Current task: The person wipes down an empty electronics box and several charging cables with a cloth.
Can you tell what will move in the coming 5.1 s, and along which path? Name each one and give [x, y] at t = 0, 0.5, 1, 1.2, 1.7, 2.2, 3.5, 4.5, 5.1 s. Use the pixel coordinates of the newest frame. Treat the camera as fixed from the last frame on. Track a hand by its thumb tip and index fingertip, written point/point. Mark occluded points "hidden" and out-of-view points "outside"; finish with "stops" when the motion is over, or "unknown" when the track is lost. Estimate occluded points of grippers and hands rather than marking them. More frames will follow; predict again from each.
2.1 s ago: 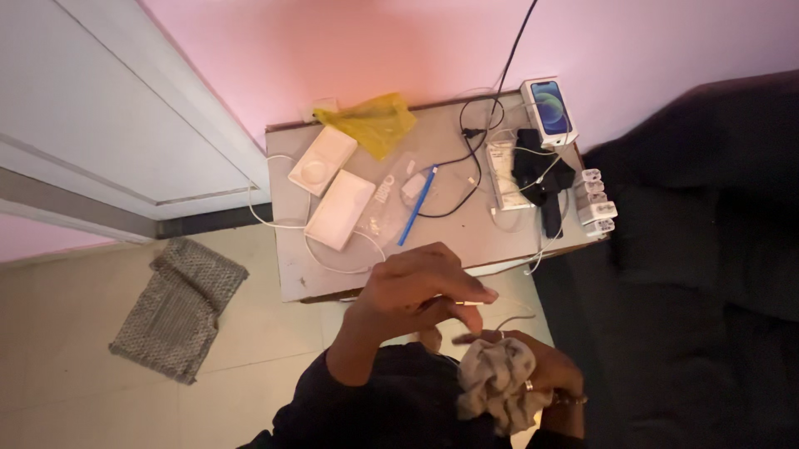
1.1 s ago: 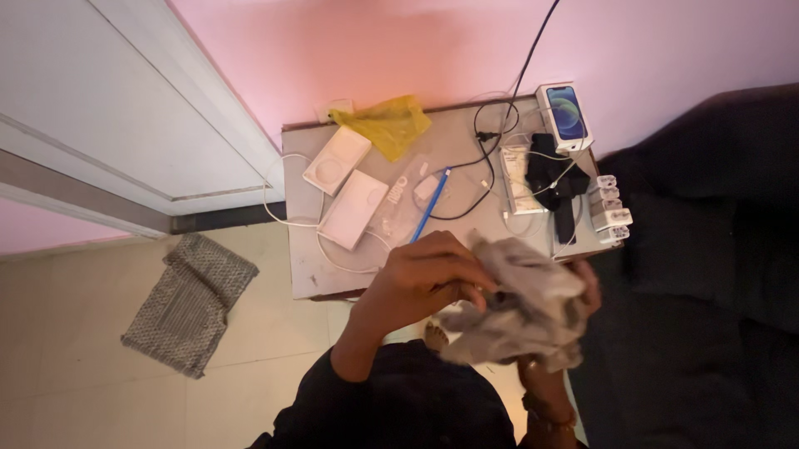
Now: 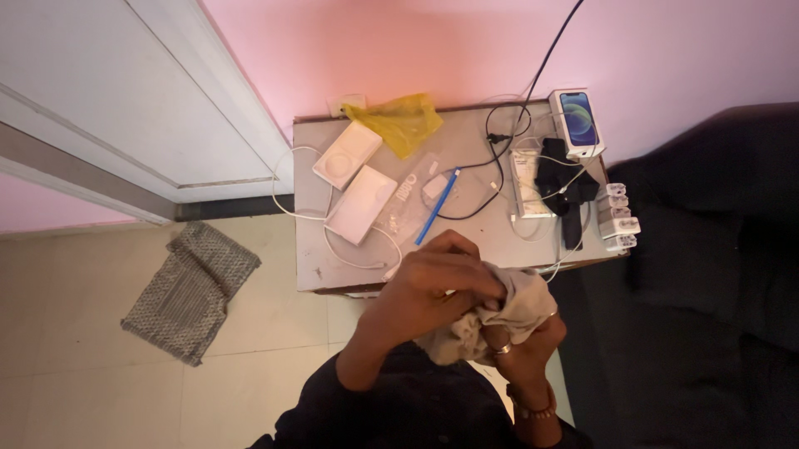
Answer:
grey-beige cloth: [497, 312] [493, 324] [489, 330] [489, 329] [499, 318] [472, 326] [481, 350] [472, 346] [471, 362]
white charging cable: hidden hidden hidden hidden hidden [472, 299] [444, 296] [441, 264] [427, 287]
left hand: [477, 300]/[496, 289] [485, 299]/[500, 287] [496, 302]/[504, 289] [499, 297]/[504, 288] [489, 303]/[499, 286] [453, 287]/[467, 286] [456, 323]/[497, 253] [474, 290]/[492, 288] [411, 251]/[427, 254]
right hand: [486, 316]/[509, 279] [502, 316]/[508, 292] [508, 306]/[505, 293] [510, 305]/[504, 291] [488, 313]/[500, 292] [454, 328]/[461, 301] [485, 343]/[487, 292] [474, 338]/[467, 317] [465, 360]/[454, 325]

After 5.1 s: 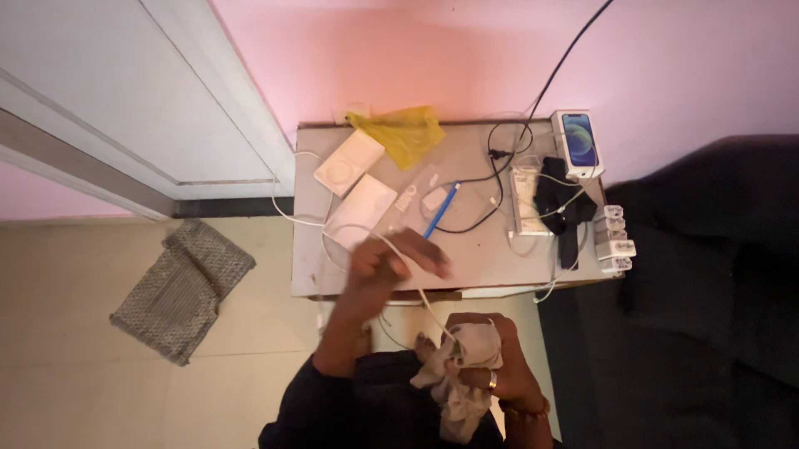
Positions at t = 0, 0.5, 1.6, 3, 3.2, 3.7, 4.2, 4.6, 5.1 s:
grey-beige cloth: [462, 374] [464, 368] [476, 372] [483, 377] [486, 379] [484, 381] [480, 380] [479, 383] [477, 375]
white charging cable: [422, 297] [421, 299] [411, 297] [384, 339] [373, 323] [378, 308] [377, 316] [377, 322] [359, 331]
left hand: [408, 260]/[424, 264] [379, 257]/[385, 263] [444, 326]/[458, 295] [467, 347]/[466, 341] [432, 314]/[428, 320] [328, 273]/[320, 283] [305, 268]/[298, 279] [301, 270]/[295, 277] [271, 288]/[267, 297]
right hand: [455, 372]/[446, 336] [470, 374]/[462, 321] [483, 373]/[459, 326] [480, 400]/[458, 342] [486, 403]/[459, 346] [497, 400]/[467, 349] [487, 383]/[468, 370] [489, 383]/[473, 345] [492, 362]/[467, 325]

